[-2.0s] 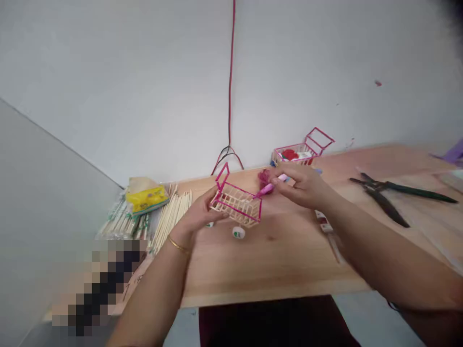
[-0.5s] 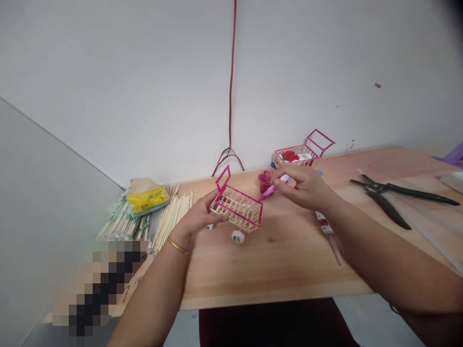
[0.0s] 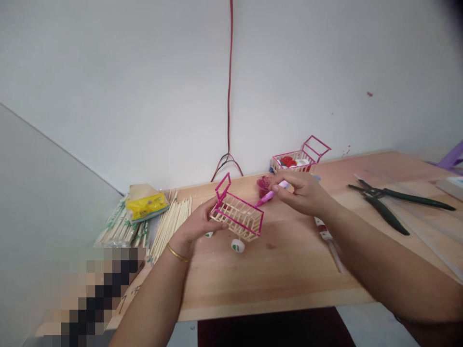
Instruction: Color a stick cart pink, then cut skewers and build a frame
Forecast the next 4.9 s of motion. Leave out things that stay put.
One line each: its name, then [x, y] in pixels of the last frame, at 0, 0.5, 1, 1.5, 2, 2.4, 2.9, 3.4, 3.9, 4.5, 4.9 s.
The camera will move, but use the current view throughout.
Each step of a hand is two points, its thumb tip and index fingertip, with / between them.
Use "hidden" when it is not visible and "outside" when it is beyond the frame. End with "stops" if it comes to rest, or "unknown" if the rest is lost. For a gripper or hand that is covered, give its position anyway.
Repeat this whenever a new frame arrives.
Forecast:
pink-rimmed stick cart with white wheels: [238, 216] [236, 214] [235, 214] [239, 219] [240, 219] [241, 222] [220, 196] stops
pink and white paintbrush: [273, 193] [277, 195] [276, 195] [263, 193] [266, 193] [260, 191] [281, 171] [278, 173] [271, 185] stops
left hand: [229, 227]/[230, 201] [227, 225]/[228, 201] [227, 225]/[227, 198] [229, 229]/[232, 201] [230, 231]/[234, 206] [229, 234]/[234, 210] [216, 209]/[217, 193] [213, 207]/[216, 198] [214, 206]/[217, 203] stops
right hand: [273, 188]/[272, 192] [277, 189]/[276, 194] [276, 188]/[277, 195] [270, 191]/[264, 192] [272, 191]/[268, 192] [269, 193]/[262, 190] [286, 165]/[283, 164] [283, 167]/[283, 168] [286, 182]/[280, 178] stops

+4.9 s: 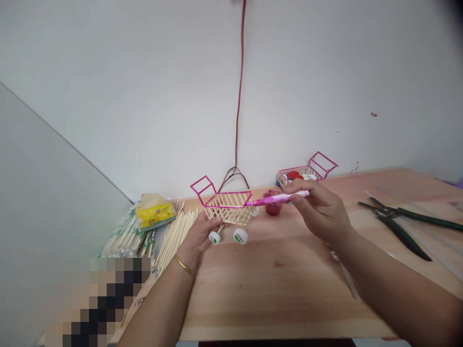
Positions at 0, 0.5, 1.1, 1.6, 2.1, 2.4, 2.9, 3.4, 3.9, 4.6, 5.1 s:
pink-rimmed stick cart with white wheels: [229, 208] [230, 208] [228, 206] [229, 206] [232, 207] [239, 211] stops
pink and white paintbrush: [278, 199] [278, 200] [275, 203] [274, 202] [272, 201] [252, 211] [252, 213] [257, 214] [261, 212] stops
left hand: [223, 219]/[224, 214] [225, 219]/[225, 212] [225, 216]/[223, 211] [226, 216]/[223, 208] [229, 217]/[224, 201] [237, 221]/[231, 202] stops
right hand: [291, 196]/[286, 193] [289, 199]/[284, 196] [285, 204]/[281, 200] [282, 204]/[279, 201] [278, 205]/[275, 202] [266, 217]/[262, 212] [264, 218]/[260, 213] [266, 217]/[262, 213] [270, 215]/[266, 214] stops

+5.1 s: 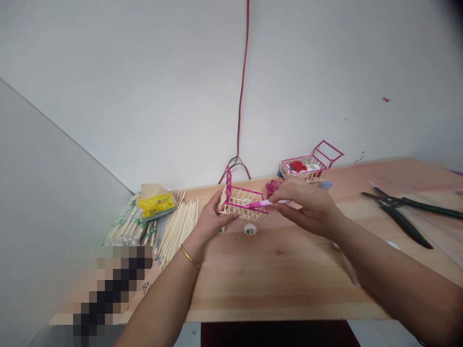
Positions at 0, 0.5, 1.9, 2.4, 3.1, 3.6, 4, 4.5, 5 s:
pink-rimmed stick cart with white wheels: [243, 202] [243, 203] [254, 224] [252, 224] [239, 214] [234, 214] [239, 226] [245, 224] [242, 215]
pink and white paintbrush: [266, 202] [268, 202] [269, 192] [273, 196] [284, 183] [281, 186] [285, 187] stops
left hand: [240, 215]/[234, 190] [240, 214]/[233, 190] [244, 234]/[247, 208] [241, 233]/[244, 205] [230, 223]/[232, 204] [222, 222]/[228, 201] [223, 233]/[234, 208] [231, 228]/[235, 204] [225, 213]/[221, 196]
right hand: [274, 205]/[271, 205] [276, 203]/[273, 203] [280, 194]/[275, 191] [283, 195]/[278, 195] [286, 180]/[287, 182] [279, 192]/[276, 184] [264, 247]/[250, 223] [266, 242]/[258, 228] [268, 234]/[265, 220]

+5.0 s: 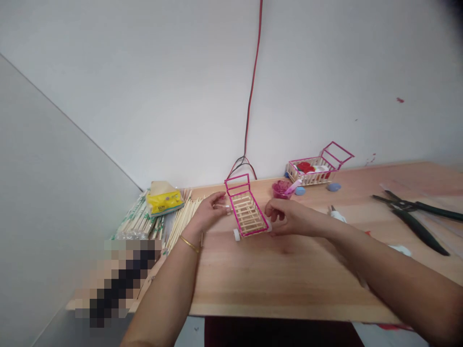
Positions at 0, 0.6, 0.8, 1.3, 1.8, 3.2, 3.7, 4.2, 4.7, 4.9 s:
left hand: [231, 211]/[227, 195] [219, 197]/[215, 208] [213, 191]/[211, 208] [200, 187]/[208, 198] [218, 196]/[215, 191] [219, 197]/[218, 194] [218, 196]/[223, 202] [228, 246]/[235, 218] [238, 238]/[240, 227] [237, 238]/[241, 229]
right hand: [273, 233]/[270, 219] [276, 238]/[278, 233] [275, 239]/[276, 234] [278, 241]/[273, 234] [277, 231]/[274, 229] [276, 231]/[274, 228] [280, 198]/[273, 214] [273, 222]/[266, 213] [264, 220]/[259, 203] [264, 219]/[259, 204]

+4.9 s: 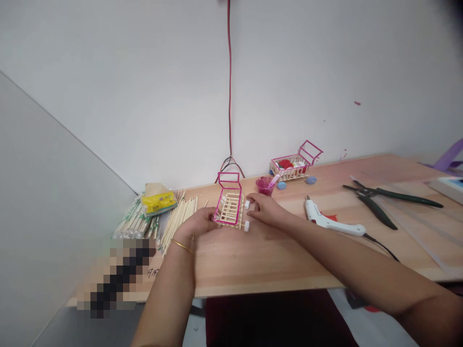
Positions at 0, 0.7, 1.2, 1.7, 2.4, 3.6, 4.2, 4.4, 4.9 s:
pink-rimmed stick cart with white wheels: [229, 207] [229, 203] [228, 201] [231, 197] [230, 198] [230, 197] [232, 195] [229, 192] [228, 189]
left hand: [224, 230]/[228, 222] [219, 229]/[220, 202] [225, 223]/[208, 190] [224, 220]/[203, 189] [229, 220]/[211, 191] [231, 216]/[219, 195] [230, 213]/[221, 198] [227, 209]/[218, 195] [223, 206]/[217, 189]
right hand: [250, 213]/[245, 200] [253, 214]/[248, 204] [253, 212]/[248, 207] [254, 212]/[249, 205] [254, 210]/[249, 203] [277, 176]/[283, 175] [273, 178]/[271, 178] [276, 175]/[273, 174] [271, 179]/[268, 178]

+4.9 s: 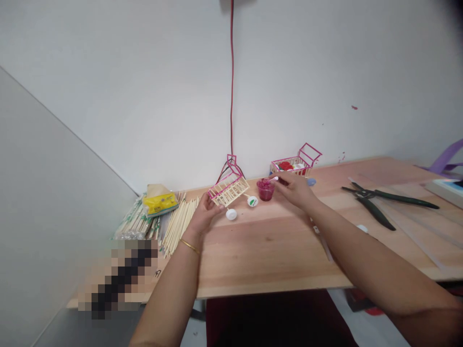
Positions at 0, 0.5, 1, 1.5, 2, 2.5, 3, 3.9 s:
pink-rimmed stick cart with white wheels: [229, 190] [231, 195] [233, 204] [235, 226] [240, 236] [240, 237] [239, 236] [237, 239]
pink and white paintbrush: [271, 180] [270, 180] [270, 180] [278, 173] [257, 194] [255, 195] [259, 200] [254, 194]
left hand: [225, 207]/[219, 190] [221, 205]/[219, 191] [217, 207]/[222, 197] [216, 211]/[230, 208] [219, 217]/[233, 219] [219, 218]/[235, 218] [219, 217]/[234, 218] [216, 219]/[231, 219]
right hand: [272, 180]/[269, 180] [272, 181]/[269, 180] [273, 181]/[269, 181] [287, 166]/[283, 170] [266, 188]/[260, 187] [264, 189]/[257, 187] [266, 193]/[261, 195] [260, 188]/[256, 188]

